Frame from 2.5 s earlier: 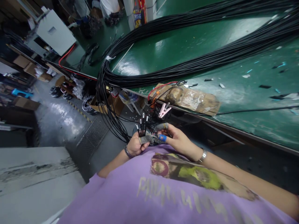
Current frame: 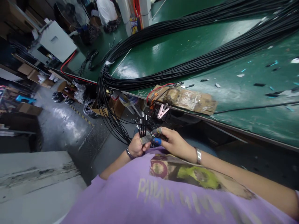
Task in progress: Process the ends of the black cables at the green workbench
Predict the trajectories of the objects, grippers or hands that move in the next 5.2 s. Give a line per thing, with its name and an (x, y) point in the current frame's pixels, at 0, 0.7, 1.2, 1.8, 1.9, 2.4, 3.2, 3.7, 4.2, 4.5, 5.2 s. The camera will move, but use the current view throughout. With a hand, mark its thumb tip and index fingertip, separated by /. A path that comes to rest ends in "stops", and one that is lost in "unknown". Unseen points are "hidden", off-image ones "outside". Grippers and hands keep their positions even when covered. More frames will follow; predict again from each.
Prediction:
bunch of black cable ends: (143, 129) (140, 129) (142, 116) (146, 117) (146, 117) (146, 129) (142, 122) (141, 127) (151, 134) (148, 132) (155, 131)
left hand: (152, 136)/(149, 141) (155, 139)/(151, 137) (157, 122)/(154, 123) (160, 123)/(157, 125) (160, 125)/(157, 126) (163, 136)/(154, 137) (153, 124)/(152, 130) (151, 128)/(155, 131) (161, 143)/(163, 143) (159, 137)/(157, 138) (156, 138)/(157, 132)
right hand: (154, 138)/(155, 139) (162, 118)/(163, 128) (163, 103)/(162, 116) (166, 103)/(163, 116) (167, 105)/(163, 117) (160, 124)/(164, 133) (159, 130)/(164, 134) (173, 127)/(174, 127) (157, 131)/(158, 133) (155, 130)/(155, 131) (154, 137)/(158, 138)

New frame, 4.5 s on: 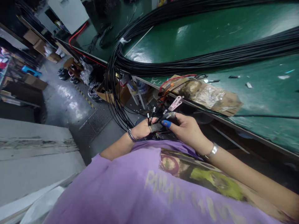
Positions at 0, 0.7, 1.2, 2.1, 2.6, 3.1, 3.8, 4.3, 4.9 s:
bunch of black cable ends: (155, 121) (161, 122) (160, 122) (158, 123) (156, 120) (156, 121) (153, 120) (153, 121) (158, 128)
left hand: (166, 128)/(162, 129) (160, 129)/(162, 123) (169, 129)/(160, 131) (171, 129)/(163, 127) (170, 124)/(160, 128) (166, 130)/(160, 131) (159, 129)/(164, 130) (166, 126)/(158, 130) (170, 138)/(166, 134)
right hand: (163, 121)/(162, 122) (159, 127)/(163, 129) (168, 125)/(170, 126) (166, 122)/(169, 124) (166, 124)/(169, 124) (168, 126)/(171, 127) (160, 131)/(160, 127) (164, 127)/(165, 122) (166, 129)/(166, 127)

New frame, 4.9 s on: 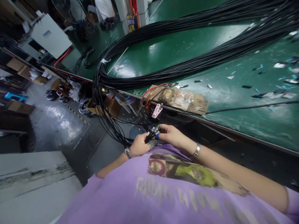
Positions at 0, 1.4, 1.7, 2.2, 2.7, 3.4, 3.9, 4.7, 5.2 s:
bunch of black cable ends: (149, 136) (146, 133) (148, 133) (149, 136) (143, 133) (142, 136) (146, 139) (139, 133) (136, 114)
left hand: (161, 144)/(158, 140) (160, 141)/(150, 144) (162, 142)/(153, 143) (162, 149)/(153, 147) (150, 143)/(147, 141) (155, 148)/(150, 143) (157, 154)/(152, 148) (150, 146)/(148, 142) (148, 119)/(147, 120)
right hand: (156, 136)/(156, 134) (159, 132)/(160, 131) (169, 142)/(157, 134) (164, 142)/(158, 141) (161, 138)/(155, 135) (166, 143)/(157, 145) (154, 150)/(158, 149) (150, 129)/(160, 133) (160, 111)/(159, 120)

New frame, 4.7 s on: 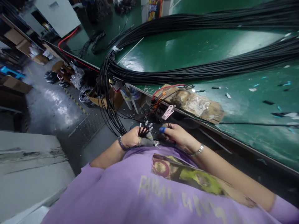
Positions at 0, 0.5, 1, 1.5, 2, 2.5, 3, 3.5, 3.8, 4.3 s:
bunch of black cable ends: (144, 131) (143, 111) (148, 110) (150, 110) (151, 110) (149, 112) (146, 128) (150, 131) (147, 129) (148, 129)
left hand: (154, 146)/(151, 142) (157, 119)/(153, 119) (160, 119)/(158, 118) (159, 120)/(157, 119) (160, 120)/(158, 118) (159, 121)/(157, 120) (158, 134)/(151, 140) (162, 137)/(154, 138) (158, 133)/(152, 136) (158, 132)/(152, 135)
right hand: (156, 129)/(165, 134) (171, 112)/(166, 121) (174, 106)/(161, 114) (172, 105)/(163, 112) (171, 105)/(164, 113) (177, 107)/(168, 118) (163, 133)/(162, 136) (159, 137)/(162, 137) (158, 135)/(160, 137) (156, 137)/(159, 140)

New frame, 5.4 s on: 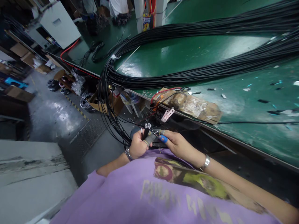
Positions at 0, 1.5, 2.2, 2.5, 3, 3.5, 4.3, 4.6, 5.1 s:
bunch of black cable ends: (145, 133) (149, 136) (145, 129) (146, 131) (146, 133) (149, 139) (148, 134) (148, 135) (148, 138)
left hand: (159, 135)/(150, 140) (150, 136)/(151, 138) (156, 134)/(148, 140) (158, 137)/(149, 142) (159, 140)/(151, 143) (164, 149)/(152, 149) (159, 141)/(151, 144) (157, 143)/(153, 145) (160, 145)/(154, 146)
right hand: (157, 137)/(156, 143) (155, 136)/(161, 145) (155, 137)/(157, 143) (158, 136)/(159, 137) (158, 135)/(160, 139) (157, 139)/(163, 144) (157, 139)/(159, 134) (158, 143)/(158, 141) (158, 140)/(159, 136)

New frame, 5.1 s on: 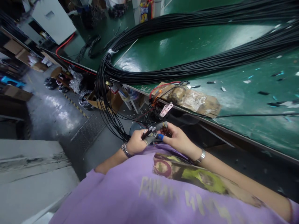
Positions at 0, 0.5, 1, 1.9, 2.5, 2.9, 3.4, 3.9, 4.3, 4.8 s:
left hand: (159, 140)/(153, 141) (159, 138)/(150, 141) (155, 135)/(148, 138) (157, 139)/(152, 143) (155, 133)/(148, 140) (158, 135)/(149, 140) (156, 133)/(148, 141) (156, 136)/(149, 141) (154, 133)/(148, 139) (157, 139)/(148, 143)
right hand: (157, 136)/(158, 132) (167, 142)/(156, 144) (161, 127)/(164, 134) (157, 135)/(162, 139) (162, 138)/(159, 139) (164, 140)/(161, 143) (164, 138)/(162, 142) (166, 139)/(161, 142) (165, 137)/(165, 143) (163, 140)/(161, 145)

